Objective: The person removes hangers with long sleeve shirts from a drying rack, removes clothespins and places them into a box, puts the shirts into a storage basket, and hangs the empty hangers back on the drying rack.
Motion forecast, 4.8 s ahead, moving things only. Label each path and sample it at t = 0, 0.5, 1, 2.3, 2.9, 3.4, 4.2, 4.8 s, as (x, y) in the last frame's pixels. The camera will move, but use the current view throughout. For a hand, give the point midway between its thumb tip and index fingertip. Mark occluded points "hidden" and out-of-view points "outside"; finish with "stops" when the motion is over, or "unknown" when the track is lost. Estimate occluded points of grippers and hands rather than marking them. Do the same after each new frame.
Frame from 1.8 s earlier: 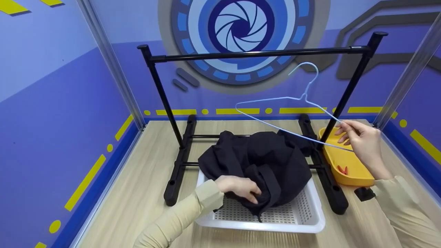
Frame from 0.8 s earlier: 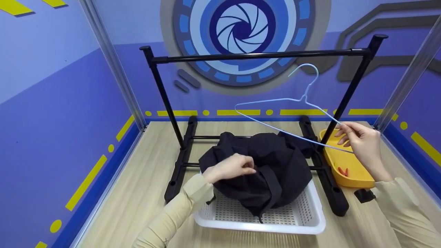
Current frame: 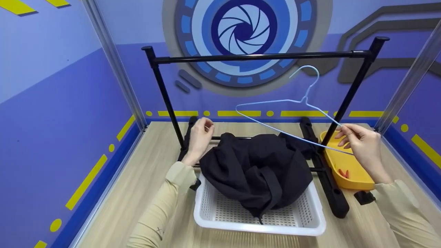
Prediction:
light blue wire hanger: (302, 112) (301, 112) (299, 110) (286, 99) (279, 95) (267, 91) (254, 90) (250, 94)
left hand: (216, 128) (185, 111) (170, 105) (173, 103) stops
right hand: (340, 131) (339, 130) (337, 129) (323, 119) (314, 115) (301, 110) (284, 108) (279, 111)

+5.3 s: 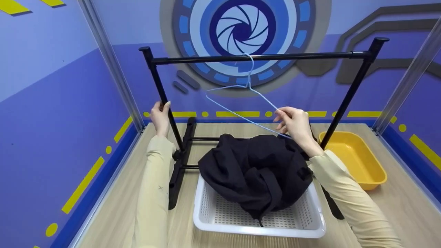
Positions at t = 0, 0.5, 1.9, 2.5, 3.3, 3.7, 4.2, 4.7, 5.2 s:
left hand: (173, 105) (172, 105) (171, 107) (173, 115) (195, 121) (209, 129) (226, 139) (232, 140) (234, 146)
right hand: (277, 114) (276, 117) (274, 120) (276, 120) (292, 119) (291, 127) (289, 138) (282, 141) (278, 146)

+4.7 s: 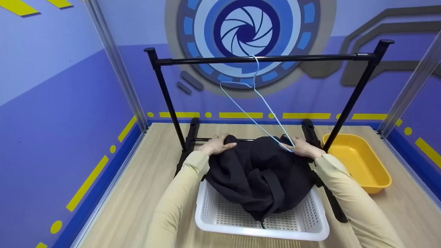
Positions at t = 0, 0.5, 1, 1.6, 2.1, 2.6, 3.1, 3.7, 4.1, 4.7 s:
left hand: (234, 141) (237, 147) (232, 152) (228, 145) (229, 140) (234, 143) (240, 153) (245, 175) (246, 180) (251, 184)
right hand: (285, 142) (281, 147) (286, 147) (291, 141) (296, 135) (293, 138) (288, 151) (278, 167) (276, 173) (273, 179)

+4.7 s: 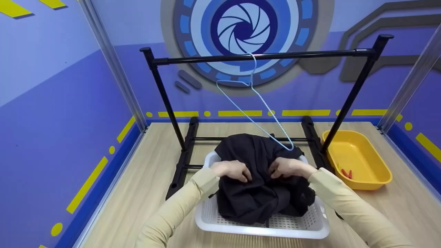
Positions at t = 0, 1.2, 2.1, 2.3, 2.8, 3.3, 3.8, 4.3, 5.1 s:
left hand: (250, 183) (241, 138) (245, 148) (241, 150) (240, 142) (239, 139) (239, 147) (244, 171) (250, 185)
right hand: (273, 178) (278, 137) (278, 147) (279, 149) (285, 138) (290, 133) (292, 140) (283, 159) (271, 182)

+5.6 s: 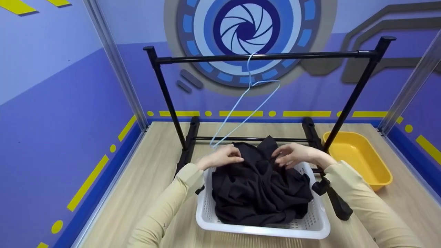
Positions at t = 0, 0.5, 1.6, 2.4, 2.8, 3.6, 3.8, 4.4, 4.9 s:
left hand: (244, 163) (242, 154) (249, 154) (244, 156) (246, 167) (251, 164) (250, 153) (252, 154) (247, 157)
right hand: (277, 161) (274, 152) (262, 155) (265, 153) (271, 162) (271, 183) (270, 183) (276, 163) (284, 162)

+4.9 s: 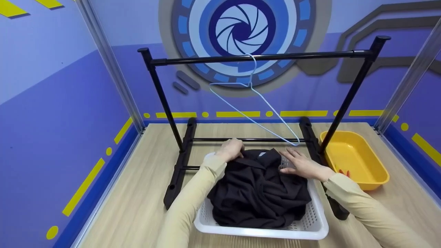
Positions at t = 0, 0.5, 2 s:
left hand: (244, 158) (246, 154) (255, 192)

